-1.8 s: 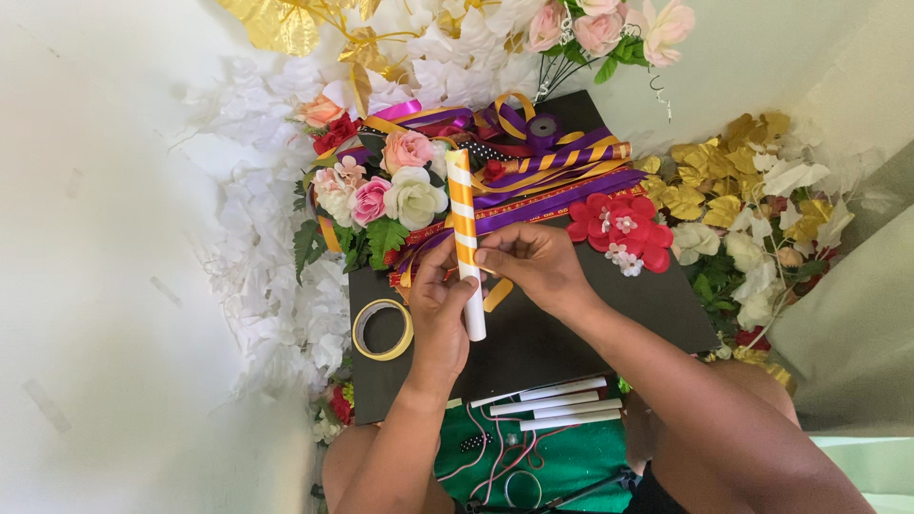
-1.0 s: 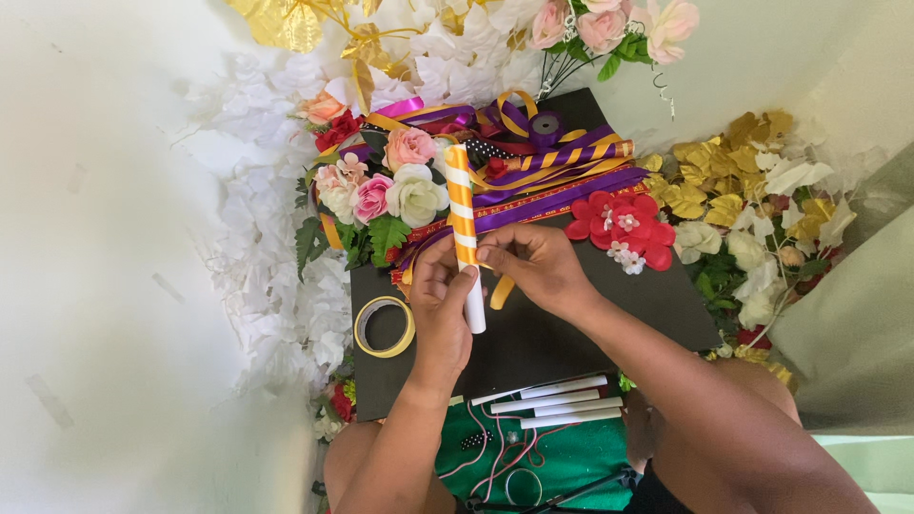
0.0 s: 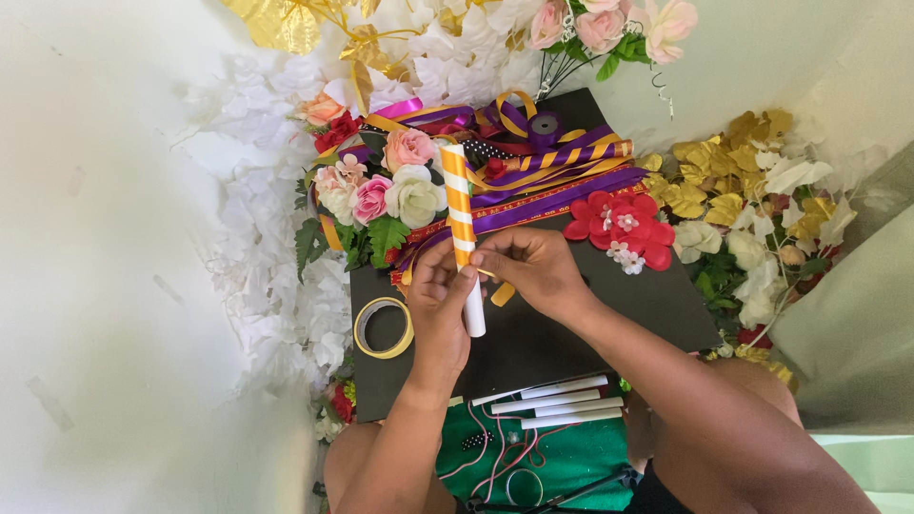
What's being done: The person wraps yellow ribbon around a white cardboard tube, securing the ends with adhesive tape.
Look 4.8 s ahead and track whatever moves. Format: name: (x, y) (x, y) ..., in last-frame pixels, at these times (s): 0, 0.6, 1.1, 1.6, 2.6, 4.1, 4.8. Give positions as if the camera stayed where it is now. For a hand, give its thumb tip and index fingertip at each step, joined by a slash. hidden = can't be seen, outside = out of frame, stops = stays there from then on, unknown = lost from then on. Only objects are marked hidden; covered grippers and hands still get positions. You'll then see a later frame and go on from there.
white cardboard tube: (463, 240) (461, 231) (460, 224) (462, 223) (454, 220) (463, 214) (449, 208)
yellow satin ribbon: (463, 234) (461, 228) (460, 224) (462, 223) (453, 217) (463, 211) (449, 207)
right hand: (469, 256)/(473, 261) (474, 254)/(478, 249) stops

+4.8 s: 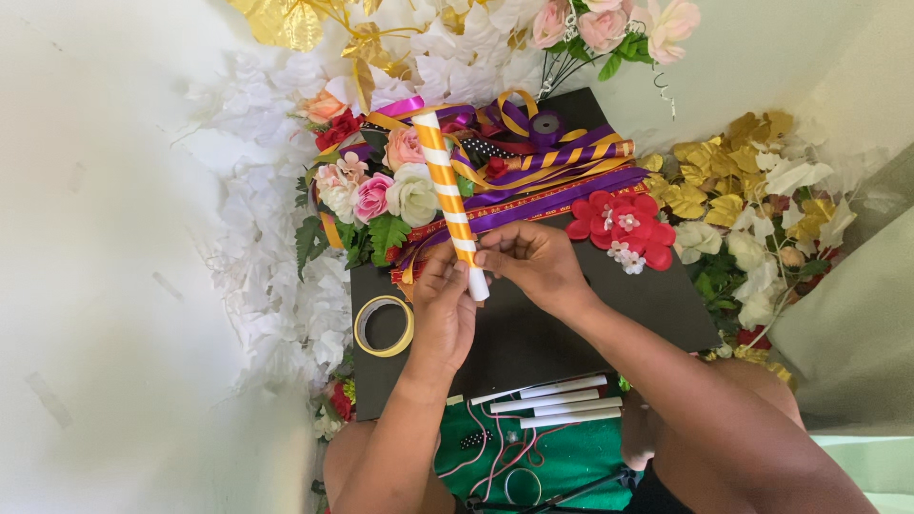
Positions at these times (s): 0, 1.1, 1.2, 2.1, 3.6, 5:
white cardboard tube: (451, 207) (449, 198) (449, 198) (445, 197) (381, 196) (430, 210)
yellow satin ribbon: (451, 206) (449, 198) (449, 198) (445, 197) (381, 196) (430, 210)
small piece of adhesive tape: hidden hidden hidden hidden (450, 382) (464, 267)
left hand: (465, 259)/(464, 232) (474, 264)/(465, 232) (471, 264)/(463, 232) (465, 264)/(466, 230) (419, 253)/(412, 235) (460, 264)/(458, 242)
right hand: (475, 260)/(479, 245) (478, 261)/(481, 241) (479, 261)/(481, 241) (477, 261)/(489, 229) (457, 377)/(461, 376) (477, 267)/(473, 271)

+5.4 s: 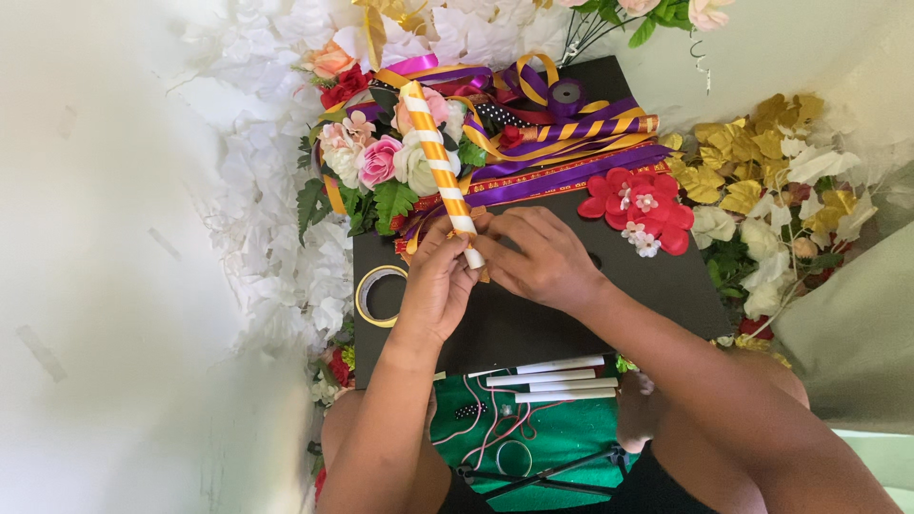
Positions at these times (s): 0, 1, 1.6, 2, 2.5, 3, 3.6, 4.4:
white cardboard tube: (443, 176) (434, 159) (428, 162) (441, 160) (431, 168) (419, 180) stops
yellow satin ribbon: (443, 176) (434, 159) (428, 162) (441, 160) (431, 168) (419, 180) stops
small piece of adhesive tape: hidden hidden hidden hidden hidden (495, 242) (468, 256) (486, 218)
left hand: (469, 236)/(468, 214) (476, 233)/(467, 197) (485, 236)/(476, 196) (492, 236)/(480, 199) (488, 232)/(476, 196) (487, 238)/(478, 199) (471, 235)/(473, 205) (467, 234)/(450, 211)
right hand: (485, 245)/(474, 243) (488, 239)/(485, 240) (490, 242)/(481, 236) (495, 241)/(484, 236) (501, 233)/(489, 226) (489, 256)/(487, 229) (485, 253)/(485, 229) (491, 243)/(477, 234)

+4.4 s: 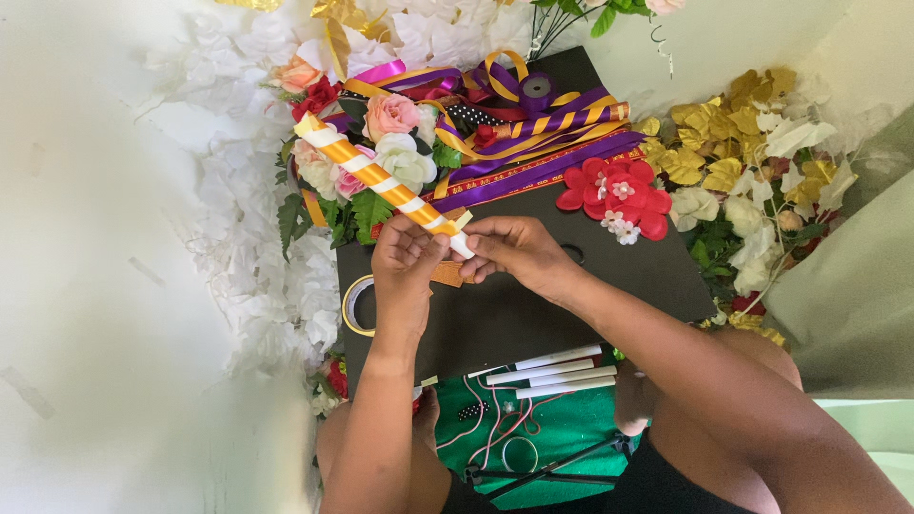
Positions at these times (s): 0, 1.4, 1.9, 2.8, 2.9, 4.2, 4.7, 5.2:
white cardboard tube: (386, 187) (403, 205) (401, 205) (394, 217) (392, 215) (371, 216) (376, 218) (383, 215)
yellow satin ribbon: (386, 187) (403, 205) (401, 205) (394, 217) (392, 215) (371, 216) (376, 218) (383, 215)
small piece of adhesive tape: (463, 220) (483, 225) (483, 229) (475, 236) (474, 235) hidden hidden hidden
left hand: (445, 237)/(427, 215) (419, 220)/(428, 214) (413, 219)/(418, 212) (429, 226)/(424, 201) (427, 226)/(423, 206) (405, 226)/(405, 208) (408, 226)/(409, 207) (412, 226)/(417, 203)
right hand: (469, 244)/(456, 236) (476, 235)/(475, 232) (478, 238)/(468, 240) (473, 244)/(474, 238) (473, 241)/(474, 237) (455, 287)/(457, 255) (468, 236)/(463, 237) (469, 243)/(468, 237)

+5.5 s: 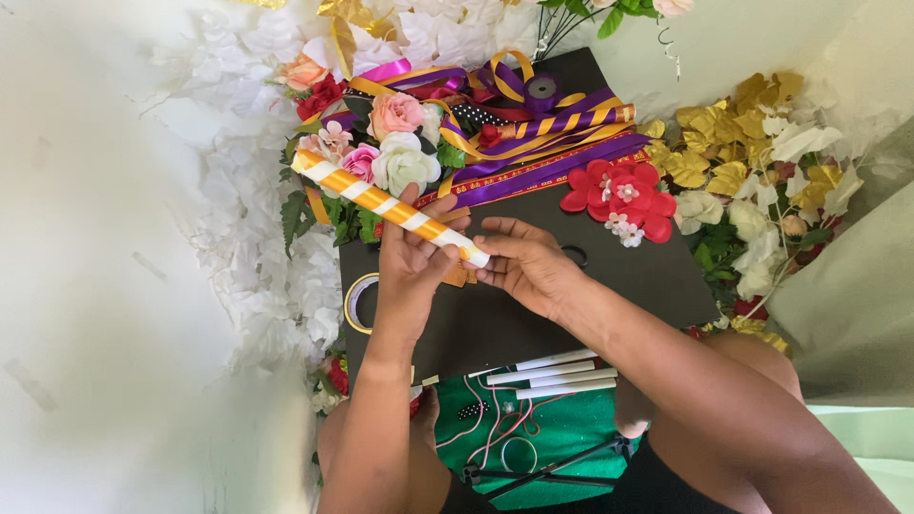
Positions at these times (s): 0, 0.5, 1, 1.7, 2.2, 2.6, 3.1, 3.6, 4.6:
white cardboard tube: (391, 208) (390, 212) (392, 196) (402, 179) (402, 172) (410, 165) (385, 192) (380, 208) (384, 204)
yellow satin ribbon: (391, 208) (390, 212) (392, 196) (402, 179) (402, 172) (410, 165) (385, 192) (380, 208) (384, 204)
left hand: (452, 243)/(416, 190) (477, 260)/(407, 187) (446, 256)/(410, 185) (449, 237)/(439, 195) (450, 242)/(435, 198) (462, 246)/(430, 198) (444, 234)/(442, 199) (443, 235)/(443, 215) (444, 242)/(443, 207)
right hand: (477, 243)/(481, 227) (478, 244)/(481, 229) (480, 237)/(468, 233) (481, 238)/(473, 242) (486, 231)/(473, 246) (483, 232)/(466, 250) (467, 252)/(483, 229) (479, 236)/(468, 229) (481, 233)/(473, 245)

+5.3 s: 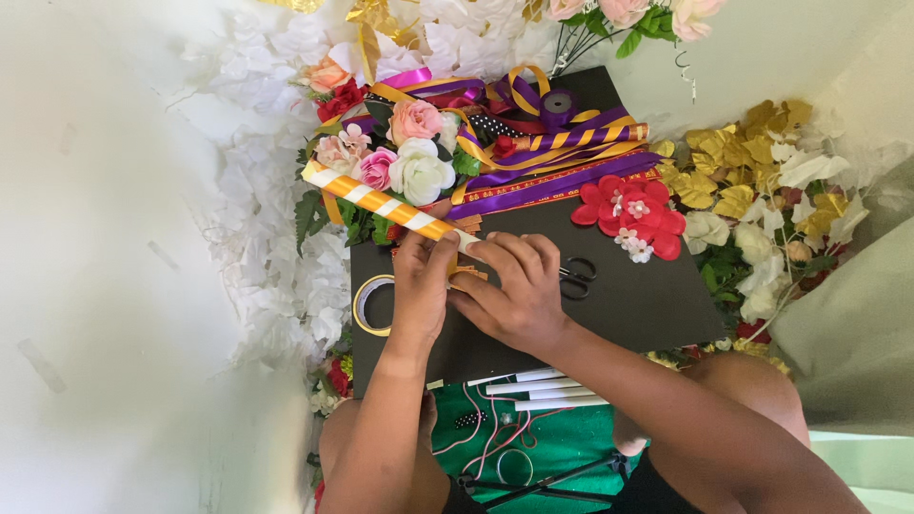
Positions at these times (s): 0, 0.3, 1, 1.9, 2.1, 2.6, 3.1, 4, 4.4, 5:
white cardboard tube: (394, 210) (390, 211) (388, 213) (396, 213) (396, 212) (405, 212) (405, 216) (406, 190) (394, 197) (397, 190)
yellow satin ribbon: (394, 210) (390, 211) (388, 213) (396, 213) (396, 212) (405, 212) (405, 216) (406, 190) (394, 197) (397, 190)
left hand: (457, 230)/(455, 214) (456, 230)/(453, 212) (452, 228)/(449, 212) (458, 235)/(455, 208) (462, 239)/(456, 205) (467, 248)/(467, 211) (467, 253)/(469, 211) (493, 263)/(465, 215) (471, 258)/(449, 213) (477, 258)/(460, 226)
right hand: (448, 283)/(456, 278) (457, 272)/(462, 277) (448, 276)/(455, 283) (483, 239)/(479, 239) (481, 245)/(481, 244) (494, 239)/(482, 239) (489, 247)/(481, 254) (495, 244)/(485, 244) (482, 262)/(474, 241) (474, 272)/(471, 247)

